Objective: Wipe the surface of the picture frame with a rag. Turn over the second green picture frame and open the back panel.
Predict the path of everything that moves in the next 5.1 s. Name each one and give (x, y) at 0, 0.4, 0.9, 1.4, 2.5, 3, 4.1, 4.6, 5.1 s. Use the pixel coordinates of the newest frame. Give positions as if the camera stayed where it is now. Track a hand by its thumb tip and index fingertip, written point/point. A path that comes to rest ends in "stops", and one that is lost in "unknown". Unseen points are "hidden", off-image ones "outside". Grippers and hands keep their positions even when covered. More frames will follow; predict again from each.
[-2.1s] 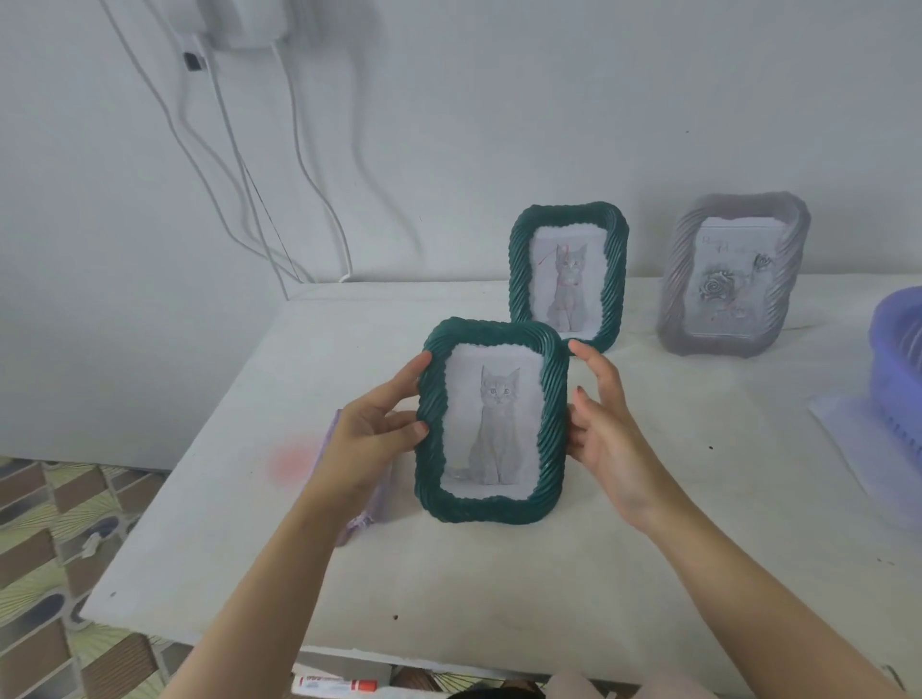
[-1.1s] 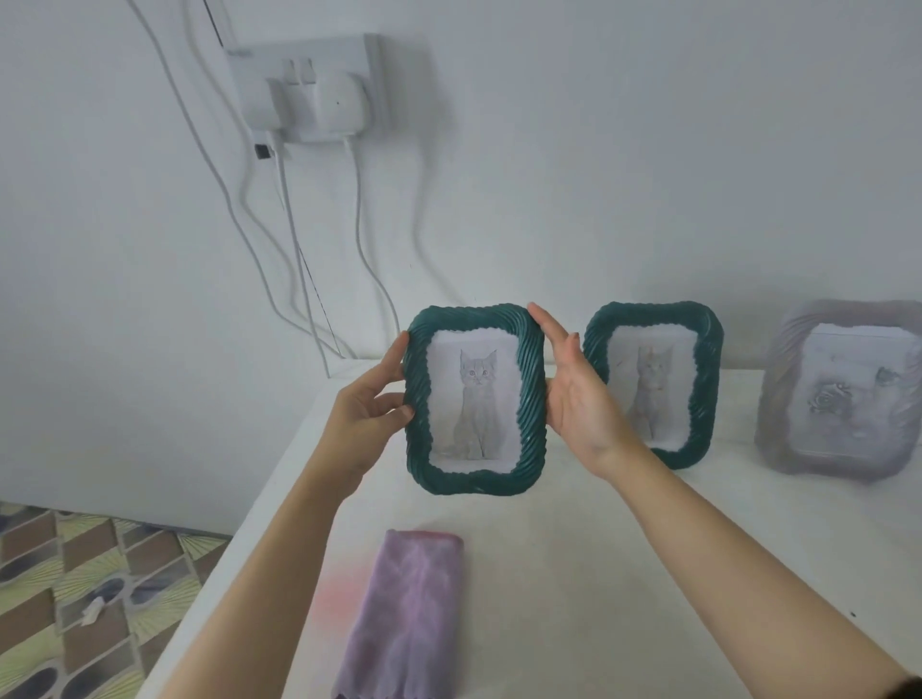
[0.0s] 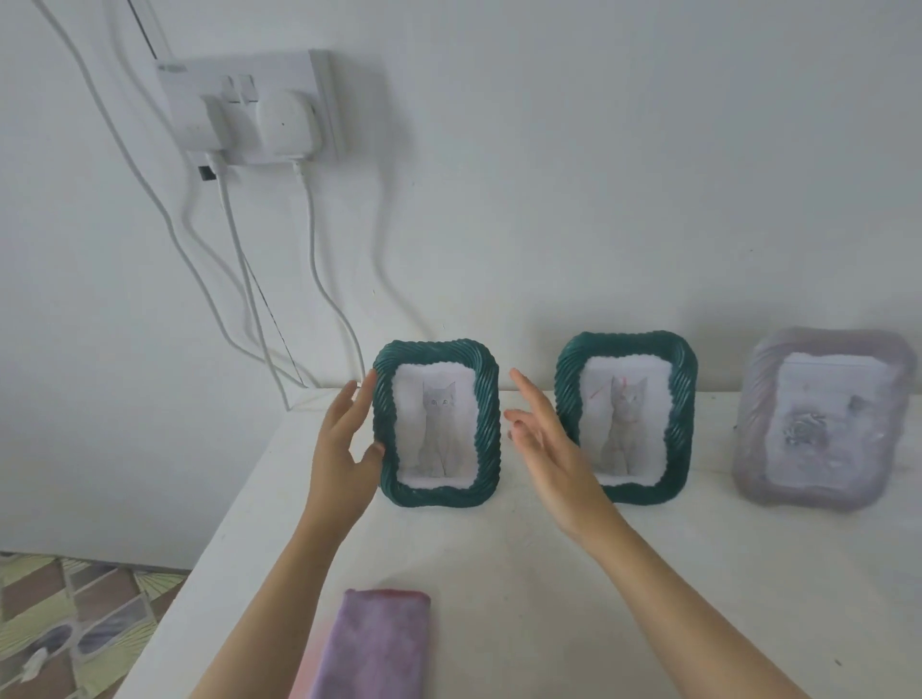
green picture frame: (625, 418) (625, 418) (655, 466) (717, 561) (640, 687) (649, 693) (646, 690) stops
brown cardboard back panel: hidden hidden hidden (742, 547) (640, 681) (644, 690) (642, 684) stops
white paper with cat drawing: (624, 418) (624, 418) (651, 463) hidden hidden hidden hidden hidden hidden
left hand: (373, 446)/(376, 370) (543, 489)/(559, 424) (583, 530)/(580, 443) (708, 505)/(642, 459) (549, 639)/(552, 603) outside/(566, 566) outside/(576, 556) outside/(575, 549) outside/(577, 545)
right hand: (509, 417)/(506, 369) (679, 468)/(691, 410) (742, 516)/(764, 451) (764, 615)/(807, 553) outside/(732, 634) outside/(681, 569) outside/(663, 552) outside/(660, 553) outside/(664, 552)

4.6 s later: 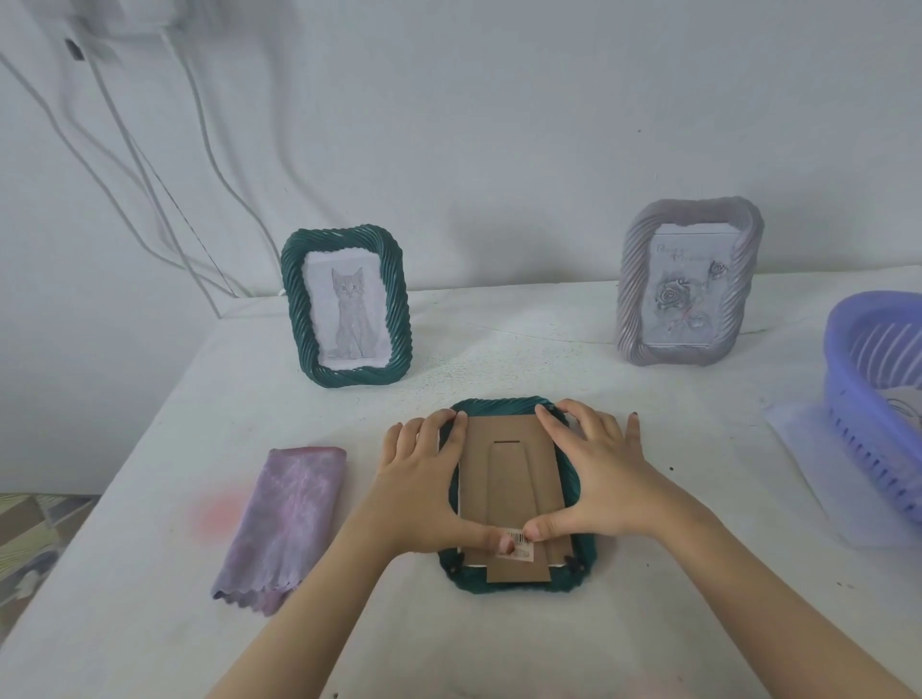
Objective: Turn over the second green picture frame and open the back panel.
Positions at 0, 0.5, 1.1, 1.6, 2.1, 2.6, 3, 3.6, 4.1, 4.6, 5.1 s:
brown cardboard back panel: (511, 491) (511, 491) (512, 495) (512, 495) (512, 495) (513, 495) (513, 491) (629, 461) (640, 486) (681, 497) (681, 497)
white paper with cat drawing: hidden hidden hidden hidden hidden hidden hidden (519, 493) (519, 493) (514, 491) (553, 481)
left hand: (513, 539)/(465, 400) (518, 541)/(467, 396) (490, 595)/(474, 549) (487, 598)/(469, 561) (487, 595)/(477, 576) (514, 579)/(461, 449) (516, 580)/(462, 444) (517, 592)/(477, 459) (519, 588)/(478, 460) (520, 592)/(476, 459) (515, 585)/(476, 462)
right hand: (523, 535)/(537, 399) (522, 528)/(539, 397) (581, 598)/(573, 548) (562, 599)/(564, 575) (557, 596)/(561, 595) (562, 495)/(558, 447) (557, 484)/(543, 475) (671, 466)/(660, 449) (640, 471)/(616, 450) (547, 490)/(545, 466) (588, 467)/(580, 454)

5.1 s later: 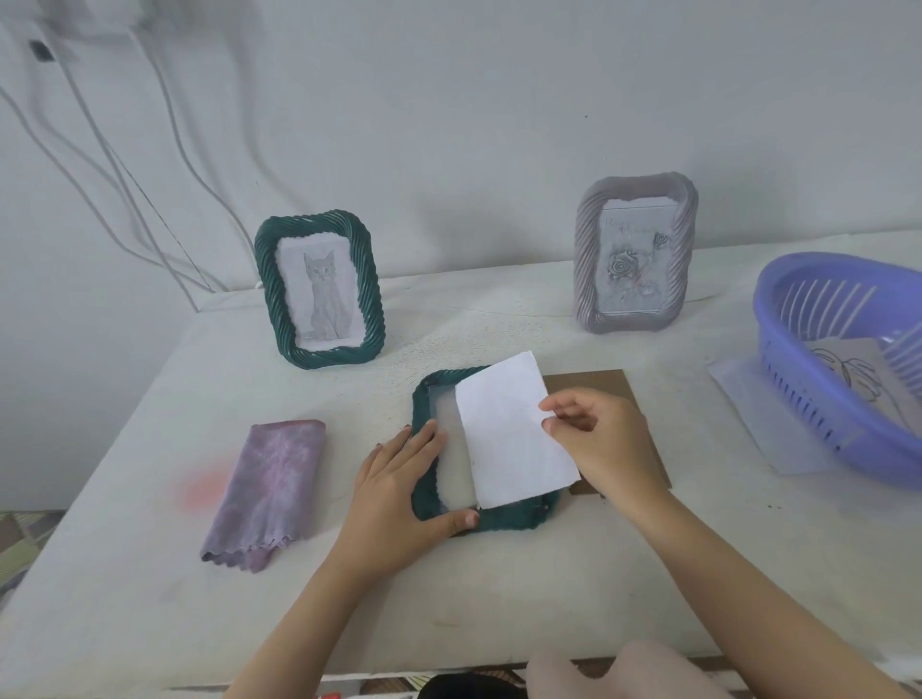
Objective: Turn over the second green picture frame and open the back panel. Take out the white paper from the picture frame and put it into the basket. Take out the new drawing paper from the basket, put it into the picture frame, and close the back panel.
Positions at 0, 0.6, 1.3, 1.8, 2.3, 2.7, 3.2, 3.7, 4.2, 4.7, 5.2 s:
white paper with cat drawing: (514, 429) (591, 410) (684, 395) (784, 406) (785, 426) (771, 425) stops
paper with leaf drawing: (856, 378) (856, 378) (856, 378) (856, 378) (856, 378) (856, 378) (871, 388) (899, 316) (674, 354) (499, 420) (477, 443)
purple plastic basket: (854, 365) (854, 365) outside outside (877, 376) (840, 365) stops
left hand: (480, 518)/(446, 422) (487, 493)/(461, 417) (643, 405)/(661, 383) (735, 404)/(760, 381) (751, 418)/(765, 392) (842, 362)/(829, 318) (851, 381)/(835, 342) (862, 313)/(864, 279) (612, 365)/(634, 342) (459, 417)/(472, 395) (438, 444)/(440, 415)
right hand: (547, 418)/(538, 406) (627, 405)/(626, 386) (865, 428)/(832, 400) outside/(900, 332) (860, 413)/(827, 384) (911, 351)/(874, 351) outside outside (720, 402)/(705, 370) (550, 421)/(540, 412) (511, 434)/(506, 421)

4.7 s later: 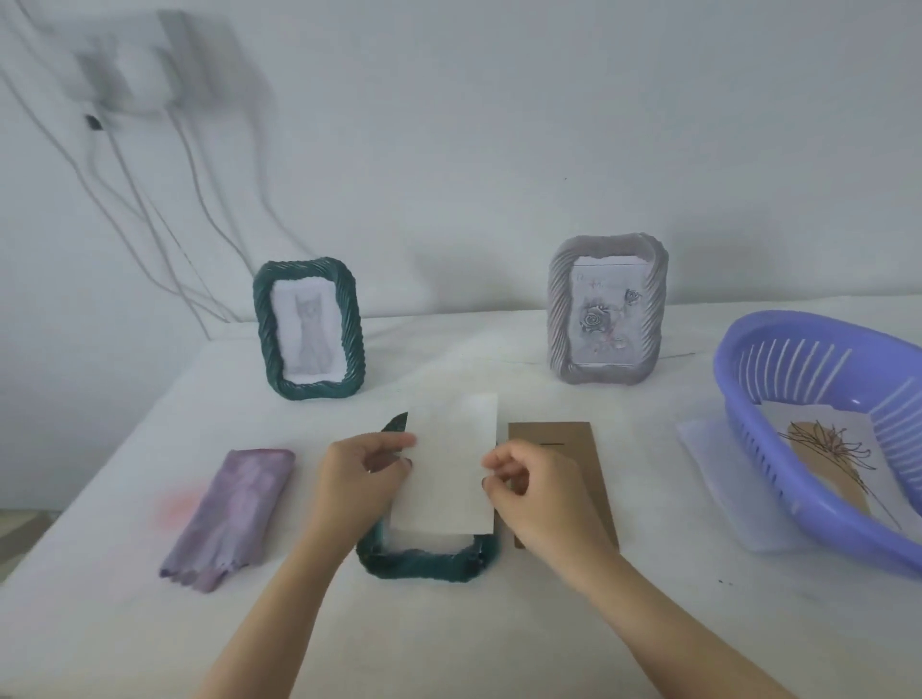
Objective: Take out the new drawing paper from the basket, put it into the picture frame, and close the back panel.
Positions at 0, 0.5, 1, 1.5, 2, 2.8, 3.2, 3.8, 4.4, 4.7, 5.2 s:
brown cardboard back panel: (565, 476) (565, 476) (565, 476) (565, 476) (565, 476) (547, 482) (562, 482) (555, 471) (427, 486) stops
paper with leaf drawing: (444, 466) (425, 485) (418, 484) (423, 484) (424, 487) (420, 489) (417, 488) (417, 488) hidden hidden hidden
left hand: (406, 459)/(417, 439) (388, 484)/(395, 455) (388, 503)/(392, 462) (361, 499)/(381, 461) (380, 510)/(384, 459) (381, 498)/(386, 455) (383, 571)/(386, 460) stops
right hand: (488, 471)/(480, 460) (455, 480)/(454, 466) (451, 474)/(438, 470) (465, 477)/(447, 466) (463, 480)/(447, 468) (506, 459)/(526, 434) (537, 477)/(593, 422) (545, 446)/(548, 412) (422, 463)/(435, 432) (423, 460)/(440, 429) (422, 460)/(447, 433)

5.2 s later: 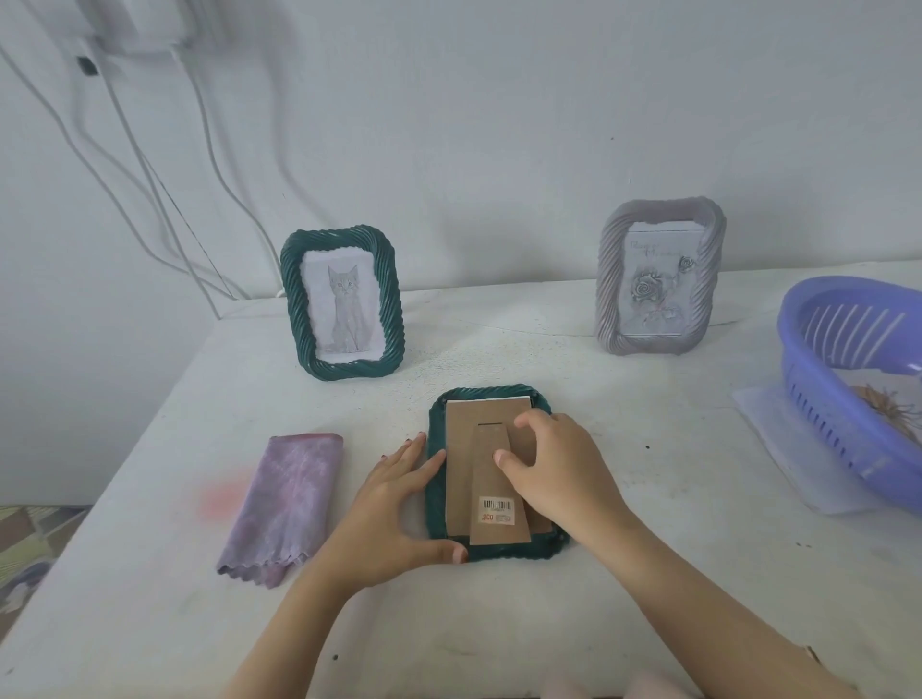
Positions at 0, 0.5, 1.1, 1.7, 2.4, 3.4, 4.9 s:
left hand: (475, 558)/(446, 438) (469, 538)/(449, 446) (454, 425)/(458, 385) (461, 431)/(465, 390) (463, 442)/(448, 382) (459, 443)/(459, 396) (471, 561)/(477, 480)
right hand: (494, 439)/(512, 410) (507, 431)/(518, 398) (516, 425)/(513, 387) (522, 424)/(518, 383) (524, 425)/(524, 378) (524, 425)/(516, 392) (546, 551)/(527, 489)

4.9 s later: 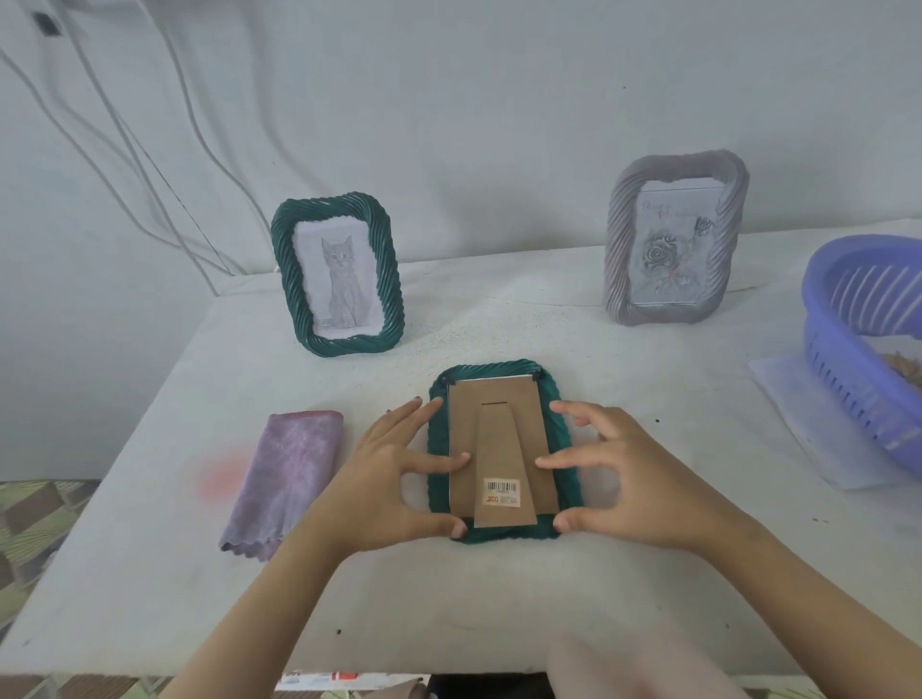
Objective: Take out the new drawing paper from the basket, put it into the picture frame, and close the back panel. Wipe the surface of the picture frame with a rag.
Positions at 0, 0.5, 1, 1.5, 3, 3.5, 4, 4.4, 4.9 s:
paper with leaf drawing: hidden hidden hidden hidden (494, 443) (487, 448) (487, 448) (452, 482) (454, 488)
purple rag: (285, 480) (285, 480) (285, 480) (285, 480) (304, 478) (367, 460) (496, 445) (491, 439) (482, 439)
left hand: (472, 539)/(478, 457) (471, 527)/(474, 469) (466, 514)/(467, 469) (506, 463)/(511, 403) (290, 453)/(283, 401) (357, 430)/(357, 395) (445, 453)/(426, 385) (466, 524)/(437, 411) (465, 520)/(436, 409)
right hand: (549, 529)/(530, 466) (549, 509)/(533, 477) (552, 503)/(532, 467) (577, 462)/(560, 414) (550, 459)/(541, 402) (488, 447)/(479, 390) (537, 434)/(514, 371) (455, 471)/(477, 386) (460, 460)/(445, 411)

